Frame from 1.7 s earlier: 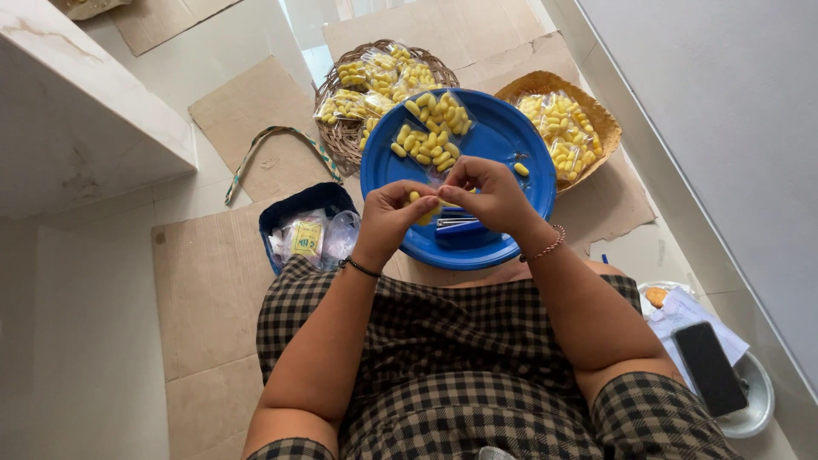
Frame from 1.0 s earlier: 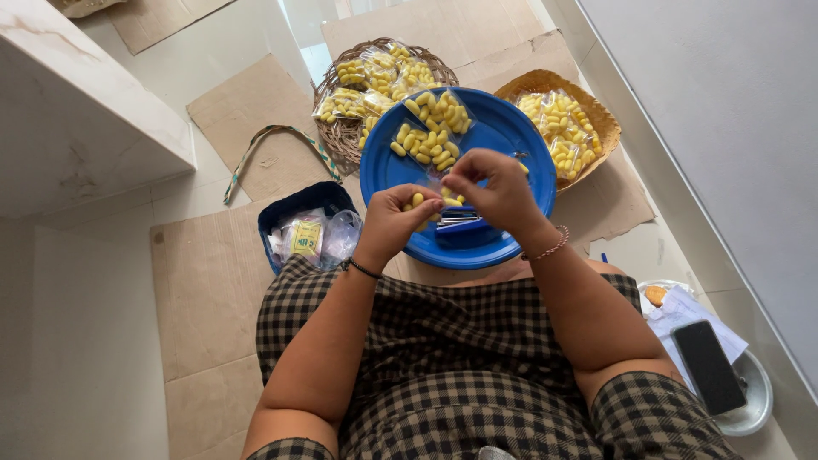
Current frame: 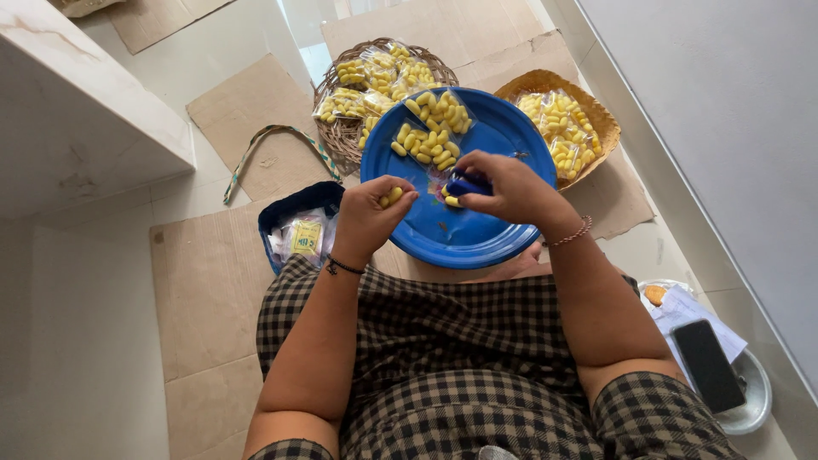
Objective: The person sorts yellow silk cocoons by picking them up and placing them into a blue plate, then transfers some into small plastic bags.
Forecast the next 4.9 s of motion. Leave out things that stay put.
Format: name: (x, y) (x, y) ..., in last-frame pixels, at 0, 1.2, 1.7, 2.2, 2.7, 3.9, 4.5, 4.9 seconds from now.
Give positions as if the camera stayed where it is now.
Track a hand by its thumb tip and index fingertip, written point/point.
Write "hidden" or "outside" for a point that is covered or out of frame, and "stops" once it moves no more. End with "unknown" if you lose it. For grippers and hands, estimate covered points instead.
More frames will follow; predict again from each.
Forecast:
blue stapler: (470, 185) (457, 212) (456, 214) (457, 217) (457, 218) (458, 211) (466, 213) (464, 215)
small clear bag of yellow cocoons: (392, 197) (414, 209) (415, 209) (416, 217) (423, 216) (419, 207) (421, 208) (429, 209)
left hand: (416, 191)/(415, 185) (428, 206)/(428, 201) (426, 206)/(434, 193) (433, 229)/(441, 192) (446, 234)/(443, 202) (433, 209)/(433, 199) (438, 207)/(439, 199) (441, 211)/(442, 206)
right hand: (460, 203)/(454, 169) (446, 224)/(446, 200) (447, 226)/(446, 202) (445, 226)/(443, 204) (447, 224)/(444, 205) (451, 219)/(451, 201) (453, 227)/(453, 197) (453, 230)/(450, 201)

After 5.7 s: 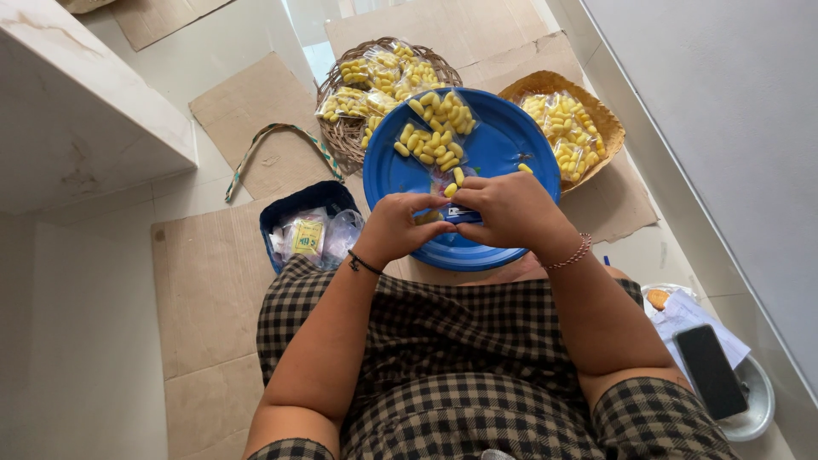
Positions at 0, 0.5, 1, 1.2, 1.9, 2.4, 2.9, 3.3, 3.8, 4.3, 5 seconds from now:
small clear bag of yellow cocoons: (428, 216) (423, 211) (411, 183) (408, 180) (433, 169) (430, 171) (426, 169) (436, 173) (399, 148) (494, 125) hidden
left hand: (451, 226)/(448, 200) (443, 223)/(443, 196) (410, 177)/(402, 155) (408, 173)/(399, 151) (430, 186)/(413, 151) (423, 180)/(409, 156) (420, 172)/(423, 161) (433, 175)/(427, 164) (406, 143)/(404, 125) (394, 151)/(373, 109) (390, 178)/(388, 166)
right hand: (457, 224)/(455, 205) (454, 221)/(453, 196) (448, 229)/(445, 195) (447, 233)/(442, 196) (433, 193)/(442, 190) (432, 194)/(440, 196) (429, 193)/(444, 190) (437, 199)/(450, 187) (389, 194)/(409, 153) (508, 138)/(522, 113) (456, 162)/(441, 153)

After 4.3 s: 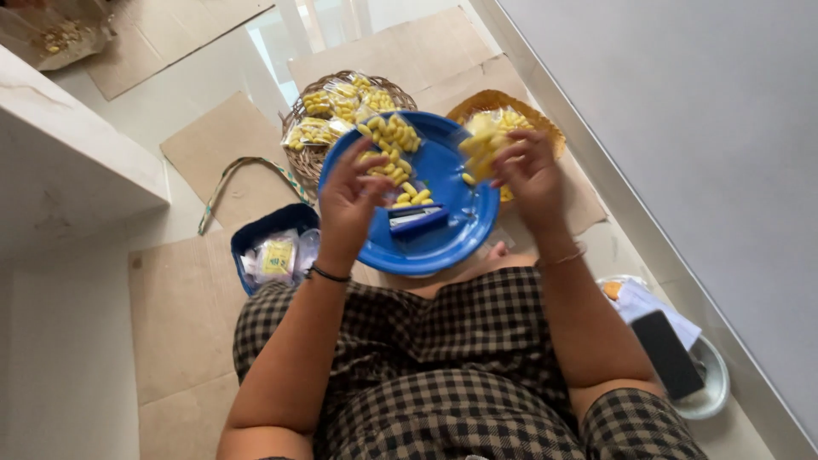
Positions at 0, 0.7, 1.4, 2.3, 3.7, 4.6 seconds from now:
small clear bag of yellow cocoons: (395, 170) (395, 170) (420, 222) (417, 226) (408, 222) (415, 224)
left hand: (387, 179)/(364, 138) (384, 204)/(382, 192) (431, 223)/(429, 206) (422, 221)/(424, 214) (415, 215)/(411, 205) (426, 222)/(419, 206)
right hand: (500, 161)/(513, 135) (449, 185)/(434, 176) (428, 220)/(431, 213) (435, 201)/(435, 193) (431, 228)/(430, 200) (429, 216)/(427, 215)

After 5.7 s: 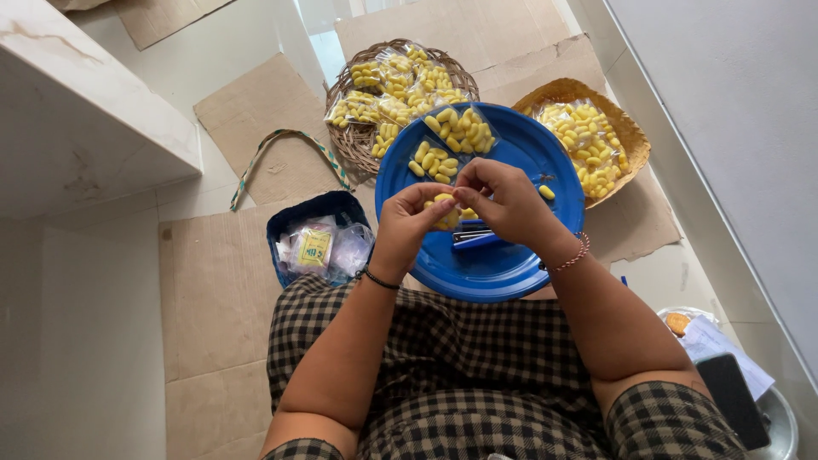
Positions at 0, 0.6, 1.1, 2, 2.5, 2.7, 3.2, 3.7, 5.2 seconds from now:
blue stapler: (476, 236) (476, 236) (476, 236) (476, 236) (476, 236) (476, 236) (471, 231) (495, 198) (483, 217)
small clear bag of yellow cocoons: (442, 211) (440, 211) (439, 209) (443, 213) (434, 205) (421, 201) (413, 198) (415, 202) (439, 210)
left hand: (454, 200)/(451, 187) (451, 196)/(447, 186) (439, 192)/(435, 183) (461, 209)/(455, 194) (454, 198)/(446, 186) (441, 195)/(433, 184) (431, 192)/(423, 182) (438, 199)/(431, 189) (454, 217)/(452, 195)
right hand: (458, 189)/(459, 194) (457, 190)/(458, 196) (456, 192)/(457, 195) (452, 187)/(457, 192) (457, 192)/(462, 197) (464, 226)/(475, 203) (478, 255)/(474, 213) (485, 219)/(471, 180) (465, 231)/(466, 207)

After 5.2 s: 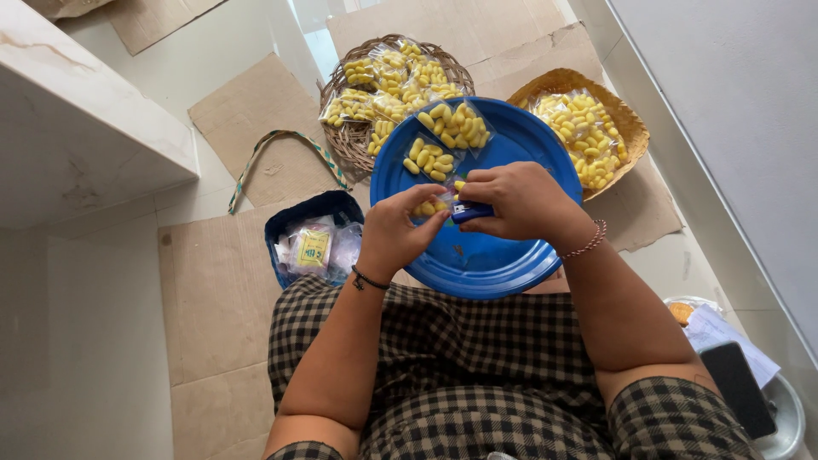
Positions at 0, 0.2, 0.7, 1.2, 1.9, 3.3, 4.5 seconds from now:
left hand: (447, 212)/(445, 190) (460, 234)/(446, 185) (450, 229)/(445, 208) (445, 204)/(442, 191) (450, 206)/(446, 195) (461, 228)/(456, 194) (435, 218)/(437, 204)

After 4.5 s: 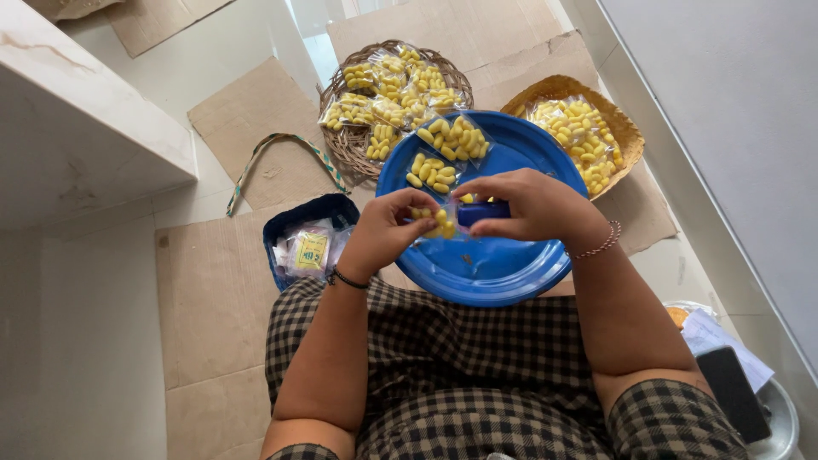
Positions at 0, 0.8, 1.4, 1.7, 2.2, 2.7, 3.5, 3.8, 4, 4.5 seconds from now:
blue stapler: (484, 213) (468, 199) (486, 186) (480, 189) (510, 164) (515, 164) (473, 238) (471, 259) (507, 276) (648, 236)
small clear bag of yellow cocoons: (435, 221) (433, 225) (430, 232) (429, 227) (417, 217) (409, 197) (400, 180) (397, 173) stops
left hand: (435, 221)/(438, 207) (451, 211)/(451, 198) (449, 214)/(447, 202) (451, 212)/(447, 196) (438, 208)/(430, 182) (426, 197)/(417, 171) (405, 183)/(436, 177) (410, 187)/(447, 187) (470, 203)/(506, 217) (574, 228)/(581, 211)
right hand: (468, 232)/(453, 195) (461, 207)/(465, 199) (469, 194)/(483, 176) (460, 203)/(466, 185) (490, 177)/(491, 163) (491, 178)/(493, 162) (523, 248)/(526, 248) (517, 296)/(517, 291) (523, 265)/(504, 257) (654, 220)/(642, 227)

